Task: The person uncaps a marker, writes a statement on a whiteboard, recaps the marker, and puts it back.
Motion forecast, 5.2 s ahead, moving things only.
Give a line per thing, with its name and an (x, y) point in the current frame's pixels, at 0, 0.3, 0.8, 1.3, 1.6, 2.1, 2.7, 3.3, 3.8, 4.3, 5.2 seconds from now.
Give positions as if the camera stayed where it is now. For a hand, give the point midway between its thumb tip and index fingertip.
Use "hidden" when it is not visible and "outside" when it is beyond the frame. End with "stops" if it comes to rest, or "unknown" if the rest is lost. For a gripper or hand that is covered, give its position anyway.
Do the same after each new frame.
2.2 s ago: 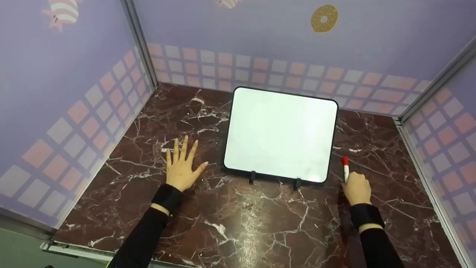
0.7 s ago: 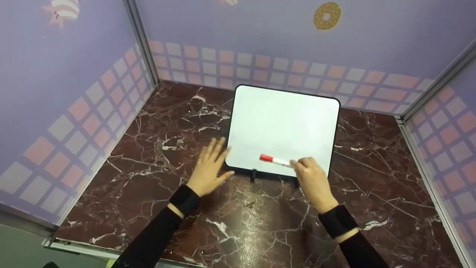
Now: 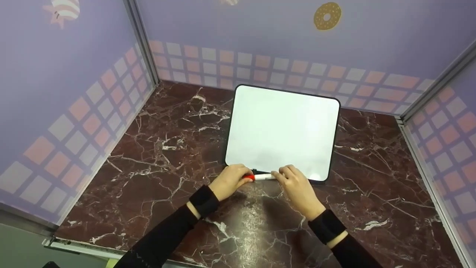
white marker with red end: (269, 176) (272, 172) (293, 162) (297, 163) (297, 164) (289, 164) (277, 173) (280, 161) (279, 152) (264, 119) (258, 115)
red marker cap: (250, 178) (247, 175) (205, 151) (199, 155) stops
left hand: (250, 176) (246, 173) (205, 148) (195, 150) (194, 147) (242, 147) (269, 172) (269, 162) (232, 126) (226, 130) (226, 130)
right hand: (272, 172) (280, 167) (301, 159) (306, 160) (306, 161) (299, 160) (280, 168) (275, 156) (273, 146) (258, 116) (252, 111)

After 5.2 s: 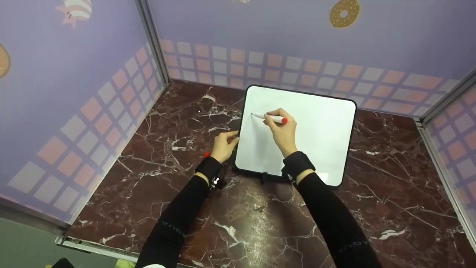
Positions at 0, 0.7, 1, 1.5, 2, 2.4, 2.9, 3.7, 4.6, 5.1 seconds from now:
white marker with red end: (270, 118) (269, 131) (270, 128) (277, 122) (276, 130) (279, 134) (282, 133) (282, 137) (288, 125) (292, 138)
right hand: (263, 113) (263, 126) (264, 124) (270, 118) (271, 125) (273, 129) (277, 127) (277, 132) (282, 121) (287, 132)

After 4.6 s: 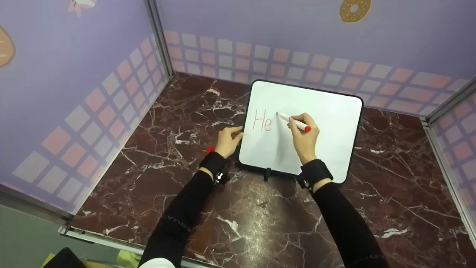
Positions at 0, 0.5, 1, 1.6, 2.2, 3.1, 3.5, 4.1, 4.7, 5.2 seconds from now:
white marker with red end: (294, 121) (297, 134) (301, 121) (301, 134) (307, 130) (307, 128) (320, 132) (321, 134) (325, 132) (329, 135)
right hand: (288, 116) (292, 128) (295, 115) (297, 128) (302, 125) (303, 124) (315, 127) (316, 129) (320, 127) (324, 130)

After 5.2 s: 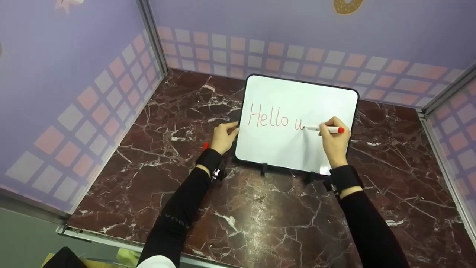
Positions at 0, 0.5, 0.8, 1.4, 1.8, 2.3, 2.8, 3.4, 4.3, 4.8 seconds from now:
white marker with red end: (324, 129) (328, 126) (330, 127) (327, 125) (335, 128) (336, 131) (338, 127) (343, 125) (351, 134) (350, 131)
right hand: (320, 124) (324, 121) (326, 122) (323, 120) (331, 123) (333, 127) (333, 122) (340, 119) (348, 128) (347, 127)

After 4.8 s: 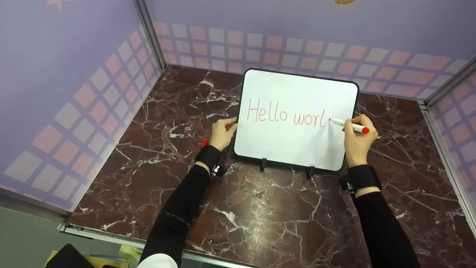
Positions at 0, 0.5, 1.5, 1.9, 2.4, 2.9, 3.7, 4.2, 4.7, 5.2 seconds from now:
white marker with red end: (350, 125) (352, 128) (355, 130) (364, 123) (361, 125) (361, 130) (385, 136) (381, 147) (334, 141) (316, 144)
red marker cap: (205, 142) (205, 142) (205, 142) (205, 142) (205, 142) (205, 142) (206, 143) (207, 143) (254, 138) (277, 141)
left hand: (235, 118) (235, 118) (235, 118) (235, 118) (235, 118) (235, 118) (221, 114) (204, 144) (249, 136) (272, 139)
right hand: (346, 120) (348, 122) (352, 124) (361, 117) (358, 121) (359, 125) (384, 130) (379, 140) (333, 135) (315, 137)

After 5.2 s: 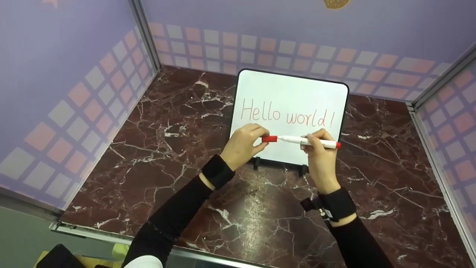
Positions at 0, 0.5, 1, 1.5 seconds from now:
right hand: (307, 135) (308, 135) (300, 136) (298, 140)

